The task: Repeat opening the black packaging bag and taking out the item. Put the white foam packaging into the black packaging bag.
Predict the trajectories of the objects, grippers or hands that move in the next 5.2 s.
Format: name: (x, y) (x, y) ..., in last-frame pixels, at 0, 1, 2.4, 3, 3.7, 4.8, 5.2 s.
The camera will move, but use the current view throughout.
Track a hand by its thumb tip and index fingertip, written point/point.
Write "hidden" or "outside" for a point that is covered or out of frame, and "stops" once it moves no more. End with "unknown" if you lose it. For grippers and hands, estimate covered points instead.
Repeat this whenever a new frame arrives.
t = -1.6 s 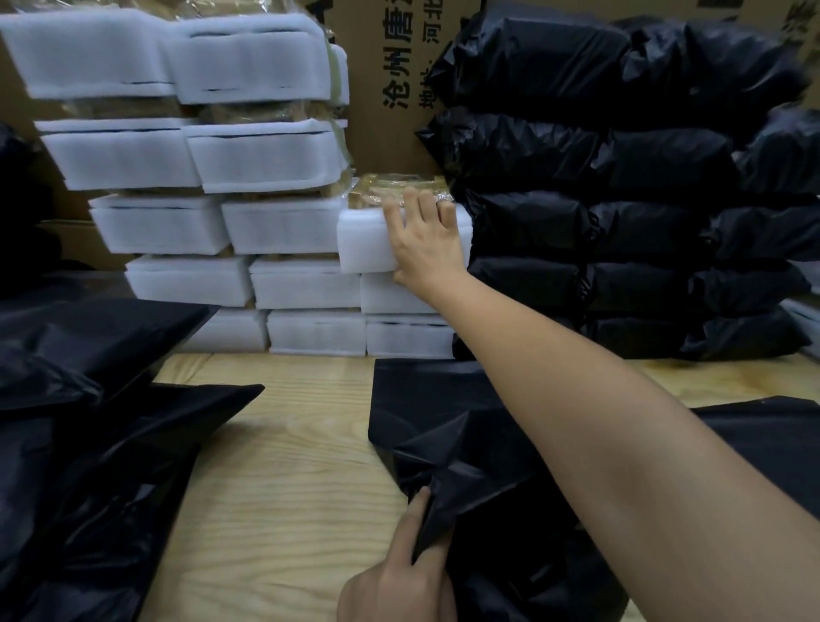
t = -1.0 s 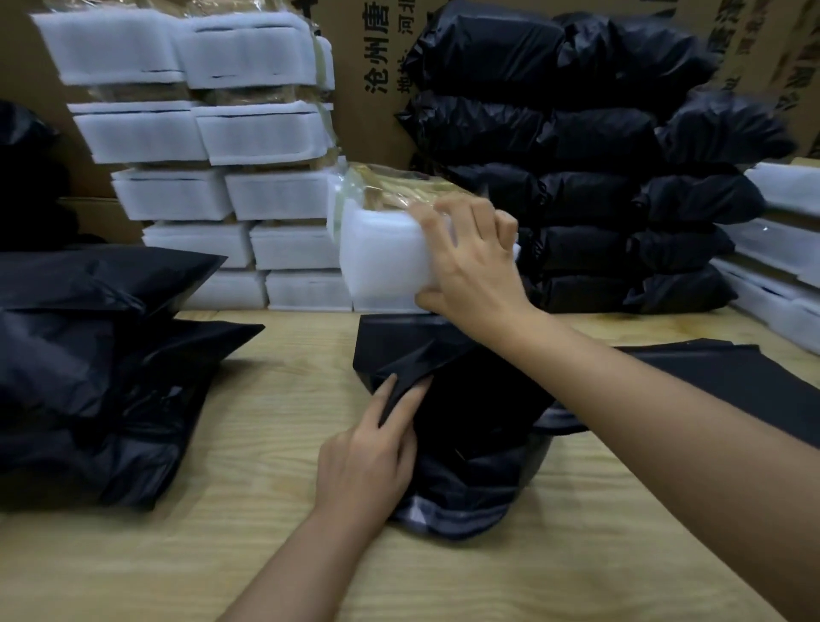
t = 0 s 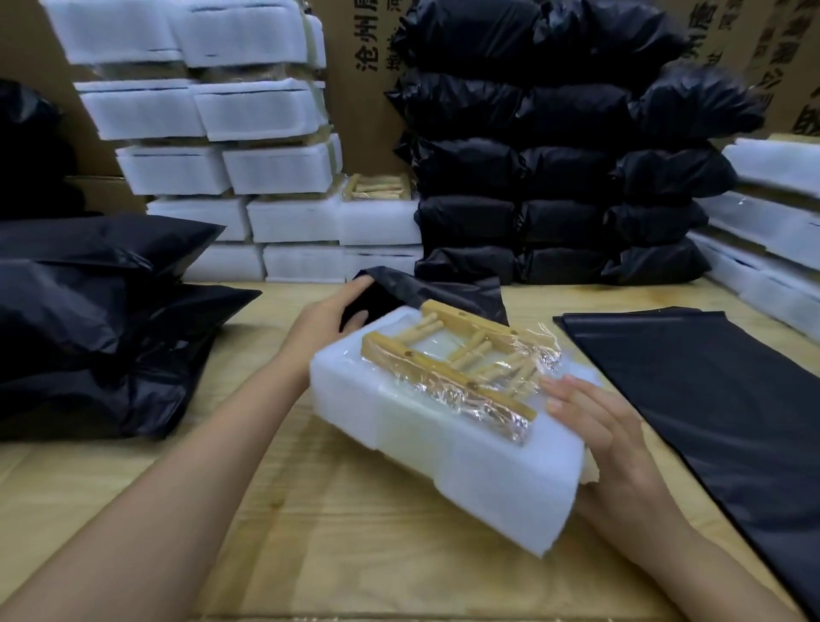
white foam package with wooden rack: (455, 410) (489, 417) (461, 356) (416, 374) (423, 377) (400, 373) (402, 352)
black plastic mailer bag: (429, 301) (445, 308) (377, 322) (416, 302) (392, 305) (412, 323) (415, 339)
left hand: (365, 317)/(379, 275) (398, 327)/(426, 319) (408, 429)/(389, 442) (466, 459)/(447, 411) (475, 431)/(464, 438) (487, 467)/(470, 414) (488, 455)/(467, 443)
right hand: (529, 457)/(546, 395) (517, 460)/(501, 421) (507, 417)/(500, 323) (435, 433)/(413, 362) (431, 299)/(428, 294) (411, 390)/(412, 408) (437, 393)/(429, 365)

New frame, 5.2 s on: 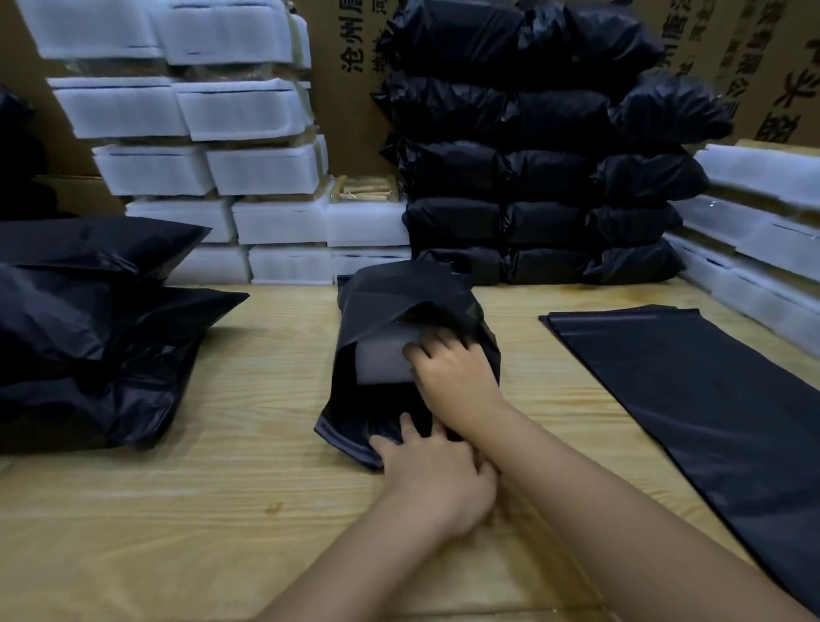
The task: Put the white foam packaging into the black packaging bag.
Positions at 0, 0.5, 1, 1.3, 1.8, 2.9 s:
black plastic mailer bag: (407, 340) (416, 344) (424, 349) (423, 359) stops
left hand: (482, 452)/(460, 441) (416, 392)/(412, 388) (408, 367)/(391, 347) (428, 384)/(413, 365) (436, 389)/(423, 373) (429, 409)/(408, 363)
right hand: (429, 392)/(422, 365) (497, 397)/(480, 399) (441, 376)/(437, 369) (427, 389)/(439, 366) (443, 393)/(453, 378) (431, 396)/(445, 356)

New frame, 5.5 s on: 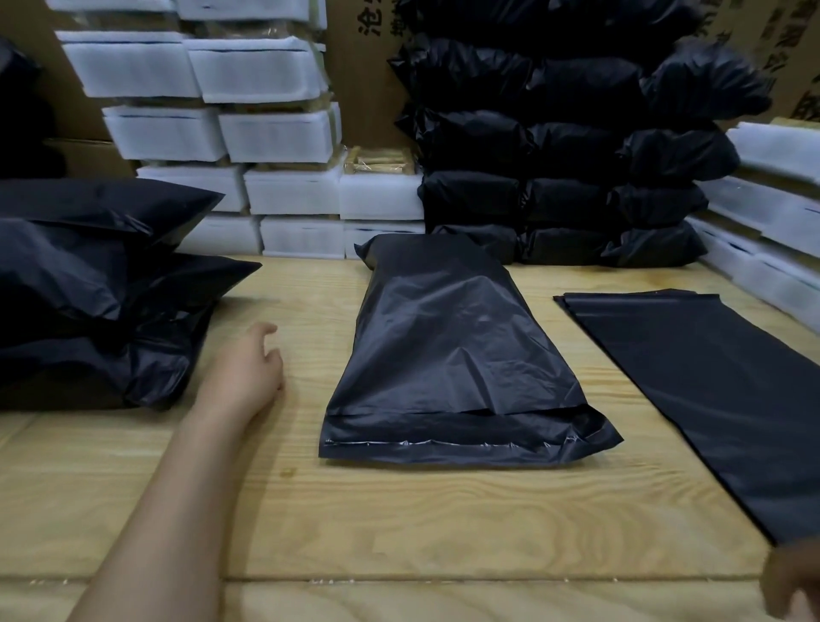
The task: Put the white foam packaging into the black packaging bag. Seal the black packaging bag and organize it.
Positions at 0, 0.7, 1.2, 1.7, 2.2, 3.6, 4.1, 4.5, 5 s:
black plastic mailer bag: (448, 353) (446, 353) (451, 314) (434, 328) (437, 328) (434, 317) (302, 193) (271, 186) (200, 171)

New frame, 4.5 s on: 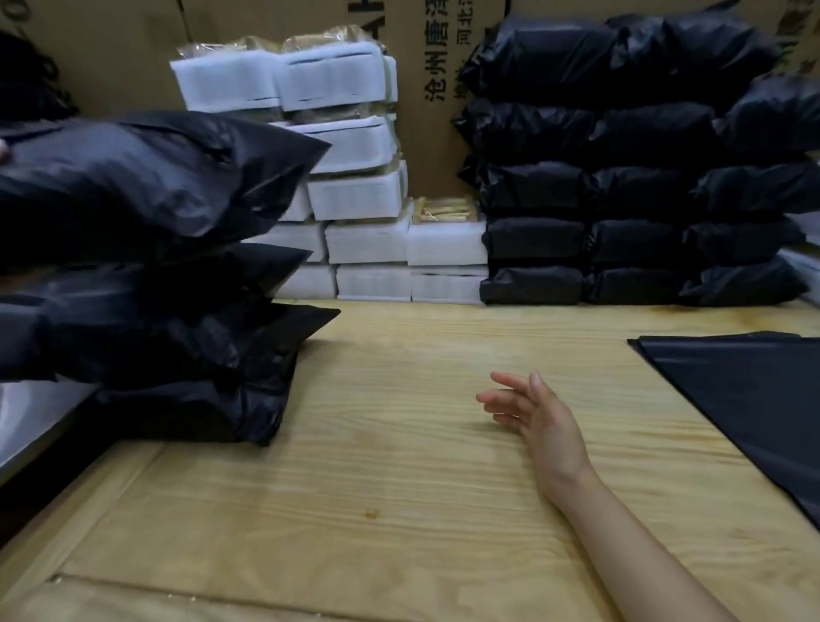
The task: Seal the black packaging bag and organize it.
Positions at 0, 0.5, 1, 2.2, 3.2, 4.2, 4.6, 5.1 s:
black plastic mailer bag: (286, 242) (222, 237) (184, 233) stops
black plastic mailer bag: (756, 404) (756, 404) (756, 404) (817, 414) (551, 435) (540, 415) (538, 415) (550, 419)

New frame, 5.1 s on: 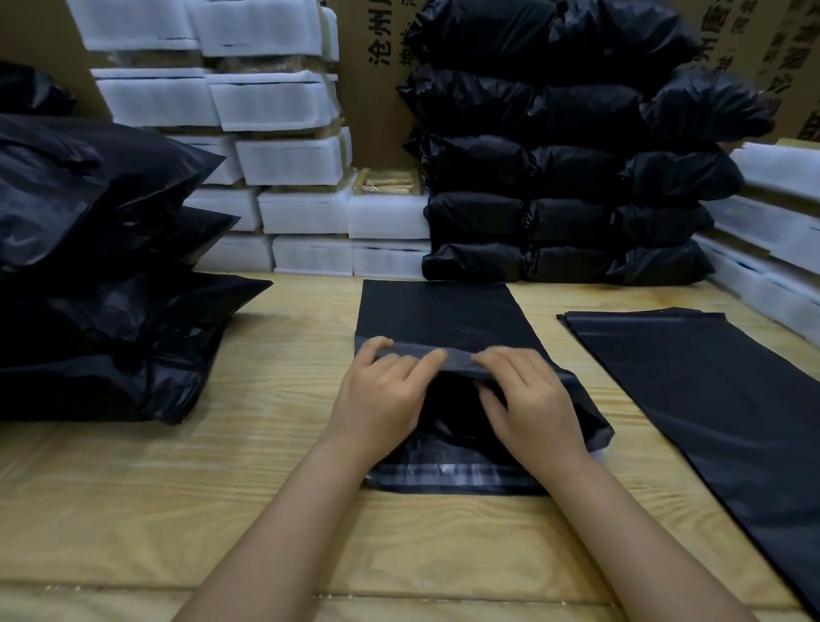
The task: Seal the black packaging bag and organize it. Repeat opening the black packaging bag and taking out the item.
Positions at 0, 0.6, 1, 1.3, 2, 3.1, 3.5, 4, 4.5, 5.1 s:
black plastic mailer bag: (459, 381) (451, 377) (454, 375) (461, 358) (462, 383) (403, 330) (402, 331) (404, 329) (428, 351) (475, 394)
white foam package with wooden rack: (388, 207) (388, 207) (388, 207) (388, 207) (388, 207) (383, 200) (384, 197) (383, 198) (382, 214) (434, 265)
left hand: (410, 373)/(429, 350) (495, 437)/(501, 445) (383, 388)/(399, 388) (377, 370)/(389, 361) (408, 391)/(417, 383) (410, 385)/(415, 399) (411, 384)/(418, 397) (410, 383)/(419, 396) (404, 405)/(414, 398) (412, 389)/(422, 383)
right hand: (490, 376)/(482, 358) (486, 399)/(487, 416) (509, 377)/(494, 367) (486, 385)/(491, 369) (389, 347)/(393, 348) (391, 219)/(379, 185) (389, 218)/(385, 186) (387, 224)/(384, 191) (385, 259)/(381, 227) (466, 325)/(470, 260)

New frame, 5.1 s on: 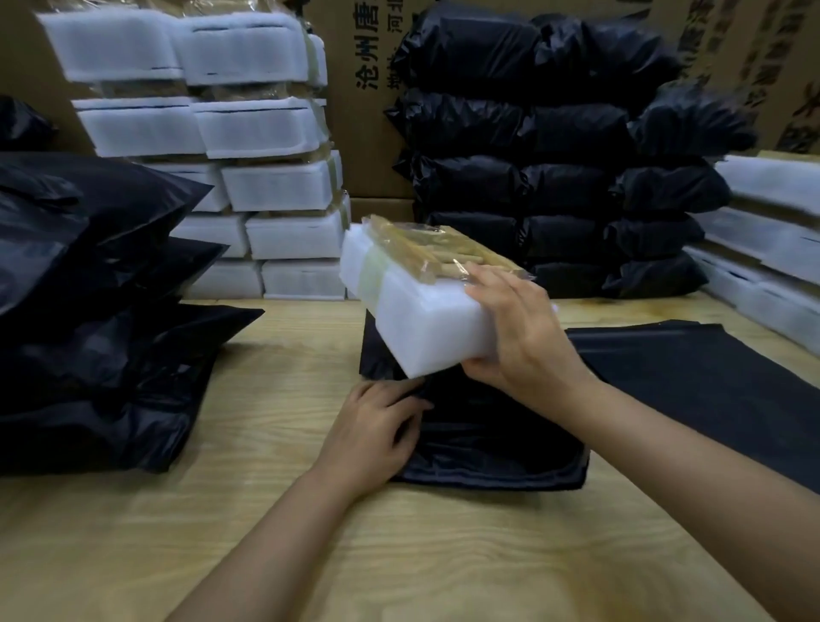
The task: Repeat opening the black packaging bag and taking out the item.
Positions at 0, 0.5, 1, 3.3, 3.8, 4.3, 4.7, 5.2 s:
black plastic mailer bag: (480, 423) (470, 382) (462, 346) hidden (422, 325) (430, 326) (431, 320) (434, 319)
white foam package with wooden rack: (436, 295) (453, 381) (481, 520) (461, 402) (445, 403) (448, 403) (449, 403) (428, 390)

